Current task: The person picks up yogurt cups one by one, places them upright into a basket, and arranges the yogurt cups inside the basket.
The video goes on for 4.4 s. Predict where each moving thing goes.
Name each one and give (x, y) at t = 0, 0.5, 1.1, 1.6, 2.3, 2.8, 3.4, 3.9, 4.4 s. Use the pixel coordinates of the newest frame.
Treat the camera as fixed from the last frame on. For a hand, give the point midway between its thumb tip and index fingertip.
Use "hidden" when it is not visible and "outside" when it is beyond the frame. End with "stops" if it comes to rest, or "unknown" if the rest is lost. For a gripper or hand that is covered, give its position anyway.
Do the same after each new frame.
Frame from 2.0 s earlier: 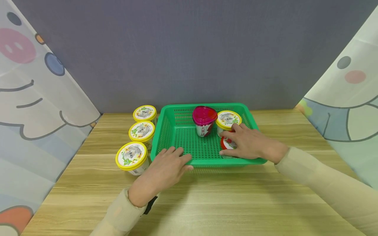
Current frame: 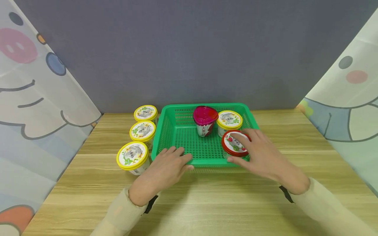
left hand: (188, 170) (188, 170) (189, 170) (189, 169) (188, 155) (173, 149) (153, 152) (147, 155) (144, 154)
right hand: (231, 149) (237, 156) (241, 168) stops

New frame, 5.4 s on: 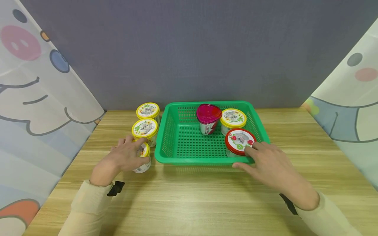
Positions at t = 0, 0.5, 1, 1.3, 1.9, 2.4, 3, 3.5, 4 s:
yellow-lidded yogurt cup: (136, 155) (135, 154) (134, 150) (133, 147) (133, 138) (139, 131) (153, 127) (166, 126) (177, 128)
left hand: (145, 151) (144, 149) (142, 143) (141, 140) (142, 130) (149, 123) (163, 118) (176, 119) (189, 123)

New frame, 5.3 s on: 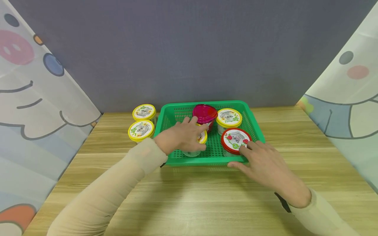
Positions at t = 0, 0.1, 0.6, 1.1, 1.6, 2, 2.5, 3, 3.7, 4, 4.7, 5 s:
yellow-lidded yogurt cup: (193, 140) (193, 140) (199, 141) (203, 143) stops
left hand: (207, 137) (208, 138) (212, 141) (218, 143) (222, 144) (222, 146) (227, 140) (223, 132) (200, 126) unknown

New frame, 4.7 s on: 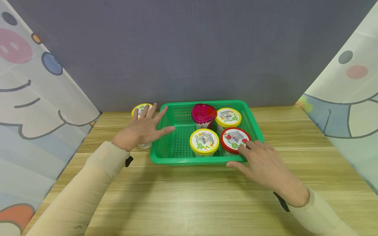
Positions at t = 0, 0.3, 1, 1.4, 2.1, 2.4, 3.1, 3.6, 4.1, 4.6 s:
yellow-lidded yogurt cup: (142, 134) (142, 134) (142, 134) (141, 133) (141, 135) (141, 135) (141, 135) (140, 132) (139, 127) (139, 120)
left hand: (167, 117) (159, 113) (148, 119) (149, 127) (150, 129) (151, 129) (151, 128) (146, 125) (145, 120) (147, 112)

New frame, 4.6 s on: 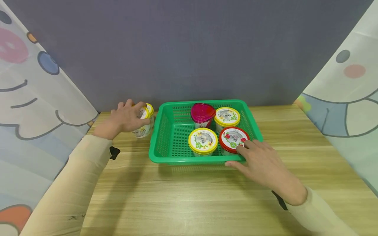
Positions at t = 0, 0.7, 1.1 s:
yellow-lidded yogurt cup: (138, 121) (142, 112) (147, 107)
left hand: (146, 112) (151, 103) (155, 97)

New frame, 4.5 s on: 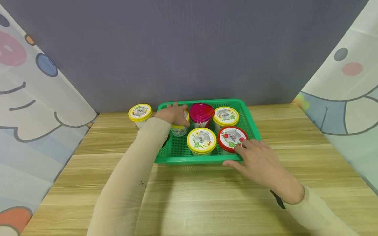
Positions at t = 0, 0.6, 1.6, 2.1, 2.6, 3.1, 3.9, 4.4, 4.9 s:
left hand: (187, 116) (188, 117) (186, 112) (176, 103) (162, 98) (155, 96) (148, 103) (147, 108) (146, 113)

